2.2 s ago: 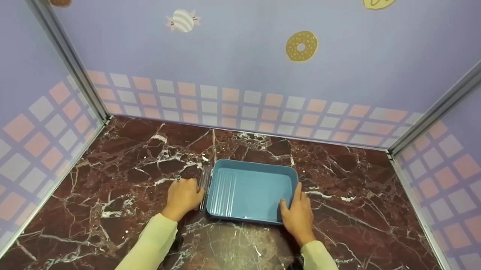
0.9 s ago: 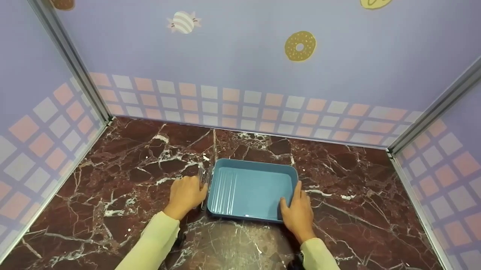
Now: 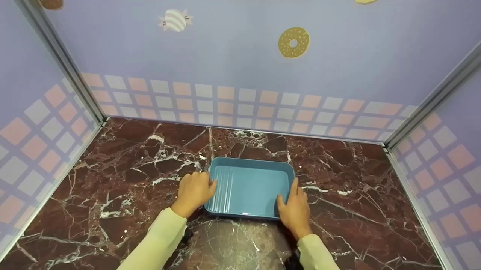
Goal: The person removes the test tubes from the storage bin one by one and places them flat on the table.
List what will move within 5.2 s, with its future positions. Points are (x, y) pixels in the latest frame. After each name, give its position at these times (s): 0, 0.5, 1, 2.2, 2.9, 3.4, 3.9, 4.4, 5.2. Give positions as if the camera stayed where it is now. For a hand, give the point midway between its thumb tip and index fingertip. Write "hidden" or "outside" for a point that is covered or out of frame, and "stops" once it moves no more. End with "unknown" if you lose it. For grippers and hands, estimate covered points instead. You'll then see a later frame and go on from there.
left hand: (208, 181) (215, 181) (221, 182) (226, 187) (227, 186) (231, 188) stops

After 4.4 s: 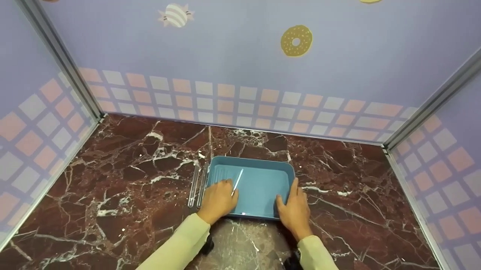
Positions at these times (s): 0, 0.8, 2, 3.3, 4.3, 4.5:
clear test tube: (236, 184) (236, 184) (237, 183) (226, 176) (209, 173) (209, 172)
left hand: (231, 186) (231, 186) (232, 187) (222, 182) (207, 179) (206, 179)

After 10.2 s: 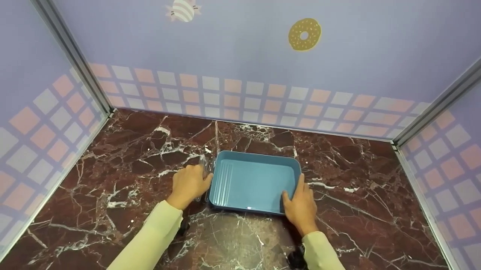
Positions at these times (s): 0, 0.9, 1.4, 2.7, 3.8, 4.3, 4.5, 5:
clear test tube: hidden hidden hidden (228, 183) (226, 180) (229, 176) (231, 173) (227, 168)
left hand: (204, 175) (212, 176) (218, 179) (223, 185) (221, 188) (224, 186) (224, 185) (220, 181)

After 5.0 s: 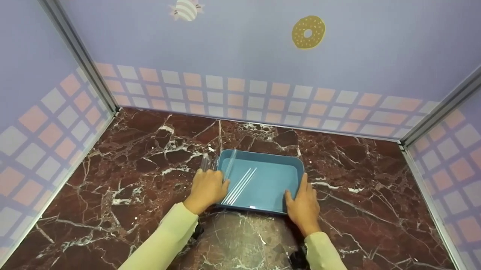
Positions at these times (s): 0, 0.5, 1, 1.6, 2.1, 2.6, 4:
clear test tube: (229, 167) (222, 163) (208, 158) (208, 165) (207, 170) (206, 172) hidden
left hand: (222, 180) (216, 175) (206, 166) (205, 169) (206, 172) (207, 172) (222, 177)

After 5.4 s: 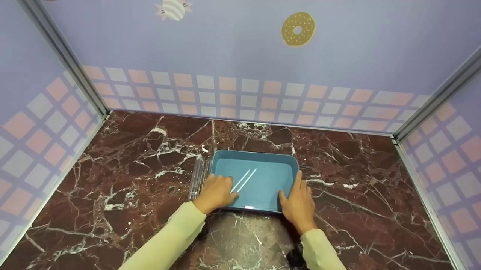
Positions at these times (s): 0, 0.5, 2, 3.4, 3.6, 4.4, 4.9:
clear test tube: (238, 184) (236, 178) (220, 159) (195, 165) (191, 168) (188, 173) (191, 176)
left hand: (231, 190) (229, 184) (215, 165) (191, 170) (188, 171) stops

